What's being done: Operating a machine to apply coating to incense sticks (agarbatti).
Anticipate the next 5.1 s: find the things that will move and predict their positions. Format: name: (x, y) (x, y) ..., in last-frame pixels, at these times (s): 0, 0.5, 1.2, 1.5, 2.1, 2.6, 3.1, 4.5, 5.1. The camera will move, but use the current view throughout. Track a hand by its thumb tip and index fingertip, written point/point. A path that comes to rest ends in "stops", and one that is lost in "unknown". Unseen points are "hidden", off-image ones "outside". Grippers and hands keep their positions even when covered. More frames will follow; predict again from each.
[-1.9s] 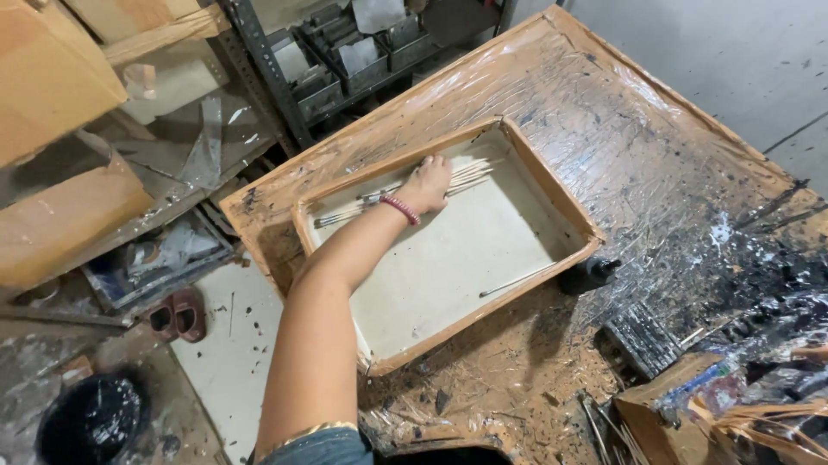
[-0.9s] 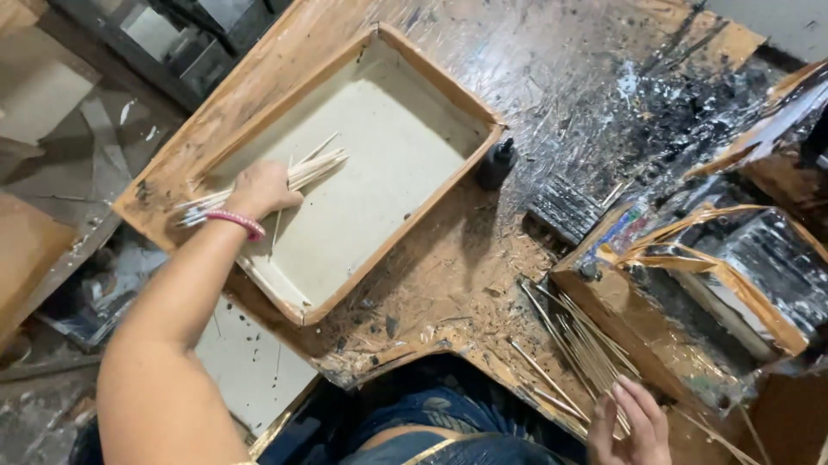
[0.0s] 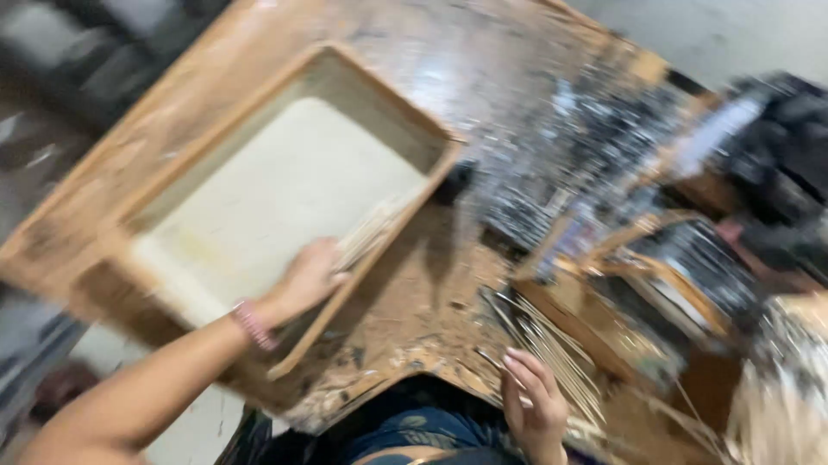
bundle of wooden sticks: (352, 245) (419, 260) (518, 283) (487, 276) (514, 284) (514, 284) (514, 284) (447, 254) (512, 301)
roll of brown tape: hidden outside outside outside outside (774, 339) hidden hidden outside
crumpled wad of brown tape: hidden hidden hidden hidden outside (580, 405) stops
right hand: (506, 373)/(510, 359) outside outside outside outside (795, 367)/(791, 357) outside outside outside

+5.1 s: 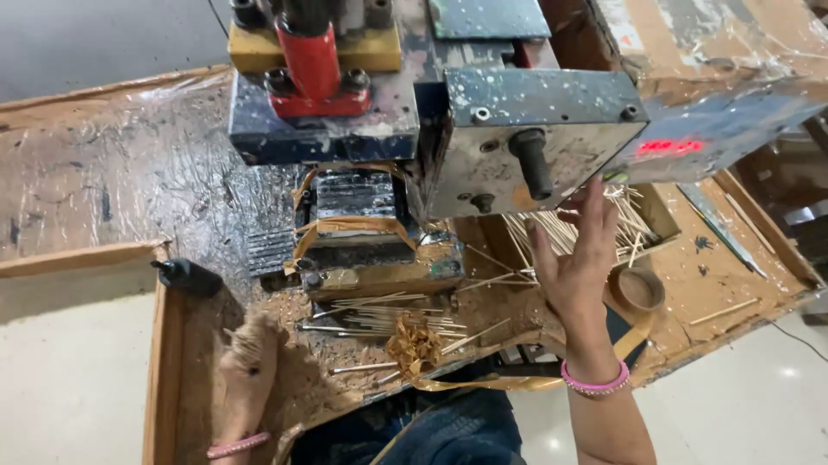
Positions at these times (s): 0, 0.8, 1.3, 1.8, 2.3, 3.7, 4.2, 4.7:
bundle of wooden sticks: (251, 344) (226, 311) (259, 349) (296, 340) (153, 230) (208, 152) (194, 321) (148, 170)
single wooden stick: hidden hidden hidden (379, 310) (344, 244) (358, 177) (397, 337) (321, 352)
left hand: (272, 337)/(273, 329) (299, 334)/(303, 311) (300, 346)/(273, 318) (327, 360)/(327, 351) (244, 240)/(246, 232) (269, 186)/(273, 182) (245, 320)/(254, 311) (231, 197)/(240, 197)
right hand: (538, 222)/(597, 174) (399, 271)/(392, 270) (241, 360)/(252, 299) (349, 316)/(339, 317) (372, 245)/(356, 242) (415, 172)/(418, 169) (445, 314)/(444, 298) (364, 202)/(342, 193)

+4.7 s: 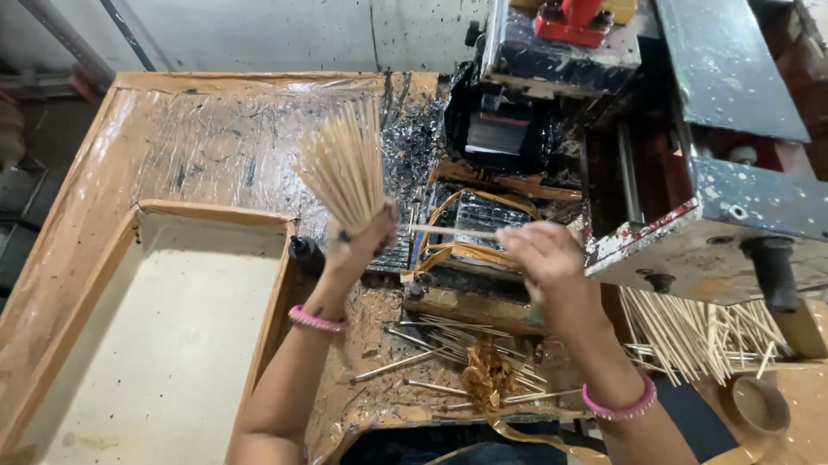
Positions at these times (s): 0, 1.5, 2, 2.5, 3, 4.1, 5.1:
bundle of wooden sticks: (347, 174) (467, 316) (396, 148) (399, 147) (330, 239) (394, 147) (429, 284)
single wooden stick: hidden (527, 329) (481, 203) (482, 208) hidden hidden hidden
left hand: (391, 210)/(396, 211) (449, 337)/(461, 320) (429, 186)/(431, 183) (430, 189)/(430, 188) (380, 267)/(380, 267) (425, 190)/(430, 184) (442, 322)/(445, 317)
right hand: (513, 249)/(496, 235) (556, 323)/(549, 298) (542, 233)/(524, 205) (549, 252)/(535, 218) (701, 327)/(703, 317) (537, 247)/(530, 217) (630, 332)/(633, 305)

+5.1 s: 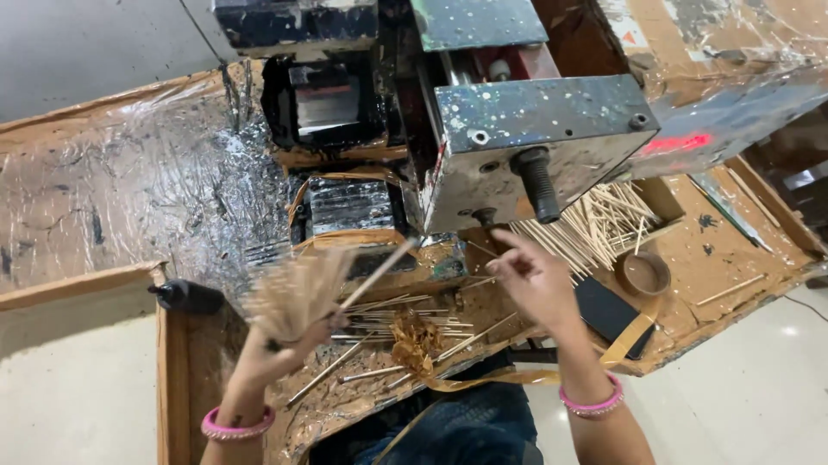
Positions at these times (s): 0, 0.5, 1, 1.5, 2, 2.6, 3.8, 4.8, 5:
bundle of wooden sticks: (298, 297) (192, 171) (200, 163) (187, 269) (341, 279) (193, 166) (327, 287) (199, 172) (195, 226)
single wooden stick: (378, 274) (308, 202) (314, 193) hidden hidden hidden hidden hidden hidden
single wooden stick: hidden hidden hidden hidden (395, 281) (312, 187) hidden hidden hidden
single wooden stick: hidden hidden hidden hidden hidden hidden (370, 285) (312, 184) (328, 218)
left hand: (325, 329)/(328, 323) (250, 204)/(251, 193) (254, 199)/(256, 190) (239, 288)/(240, 280) (337, 323)/(338, 318) (253, 192)/(255, 189) (327, 327)/(324, 320) (250, 199)/(252, 193) (247, 245)/(243, 238)
right hand: (497, 267)/(495, 240) (384, 205)/(350, 188) (408, 215)/(378, 183) (516, 226)/(515, 218) (417, 270)/(408, 265) (356, 211)/(347, 181) (407, 262)/(395, 255) (375, 164)/(369, 151) (405, 231)/(395, 212)

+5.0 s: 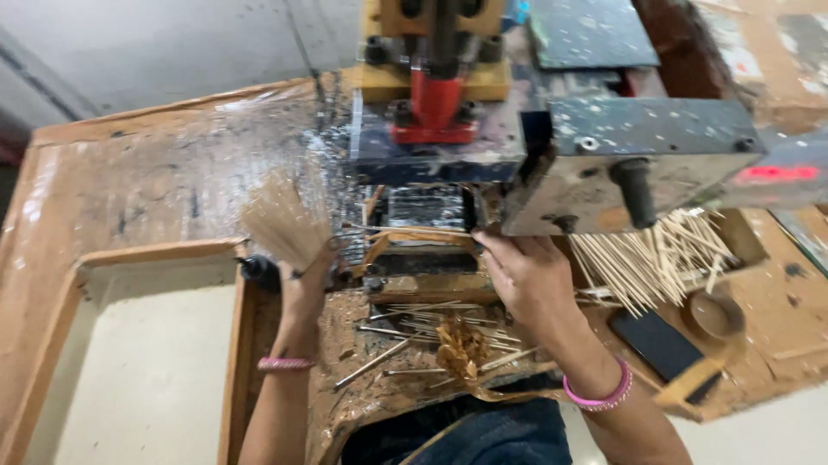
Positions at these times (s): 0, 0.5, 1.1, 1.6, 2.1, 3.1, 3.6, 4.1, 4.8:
bundle of wooden sticks: (290, 222) (414, 292) (299, 159) (303, 171) (295, 273) (298, 157) (284, 193) (374, 283) (302, 148)
single wooden stick: hidden (473, 300) (399, 196) (400, 196) hidden hidden hidden hidden hidden
single wooden stick: hidden hidden hidden hidden hidden (390, 195) (384, 218) hidden hidden
single wooden stick: hidden hidden hidden hidden hidden hidden hidden (445, 282) (393, 196)
left hand: (331, 246)/(327, 239) (405, 321)/(407, 319) (342, 192)/(347, 186) (344, 195)/(349, 191) (343, 301)/(344, 292) (342, 187)/(348, 183) (327, 220)/(328, 201) (385, 312)/(375, 323) (346, 189)/(348, 190)
right hand: (488, 254)/(482, 234) (518, 292)/(503, 265) (467, 218)/(448, 193) (462, 205)/(450, 190) (643, 278)/(649, 265) (447, 220)/(436, 192) (457, 230)/(445, 218) (554, 280)/(553, 257) (451, 210)/(428, 190)

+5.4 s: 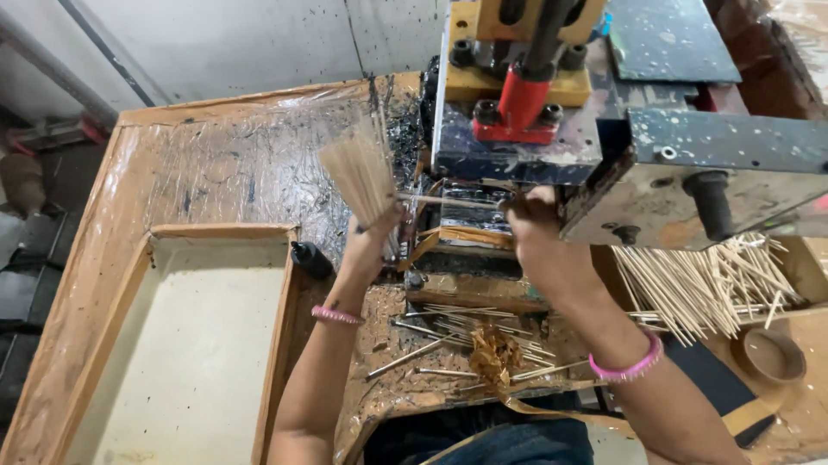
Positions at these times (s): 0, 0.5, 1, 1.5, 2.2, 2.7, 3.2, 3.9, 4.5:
bundle of wooden sticks: (362, 176) (400, 286) (346, 164) (369, 166) (352, 308) (339, 194) (362, 156) (315, 253) (365, 208)
single wooden stick: hidden (464, 281) (440, 207) (449, 207) hidden hidden hidden hidden hidden
single wooden stick: hidden hidden hidden hidden (416, 284) (435, 237) (447, 199) hidden hidden
left hand: (399, 208)/(399, 197) (418, 314)/(423, 311) (391, 193)/(392, 193) (400, 198)/(405, 194) (382, 313)/(385, 290) (384, 229)/(389, 225) (399, 188)/(407, 182) (359, 277)/(359, 272) (399, 239)/(402, 234)
right hand: (514, 218)/(517, 228) (585, 318)/(593, 288) (505, 226)/(481, 208) (505, 237)/(504, 211) (633, 304)/(655, 284) (500, 247)/(472, 240) (516, 232)/(506, 202) (675, 304)/(674, 286) (522, 269)/(505, 257)

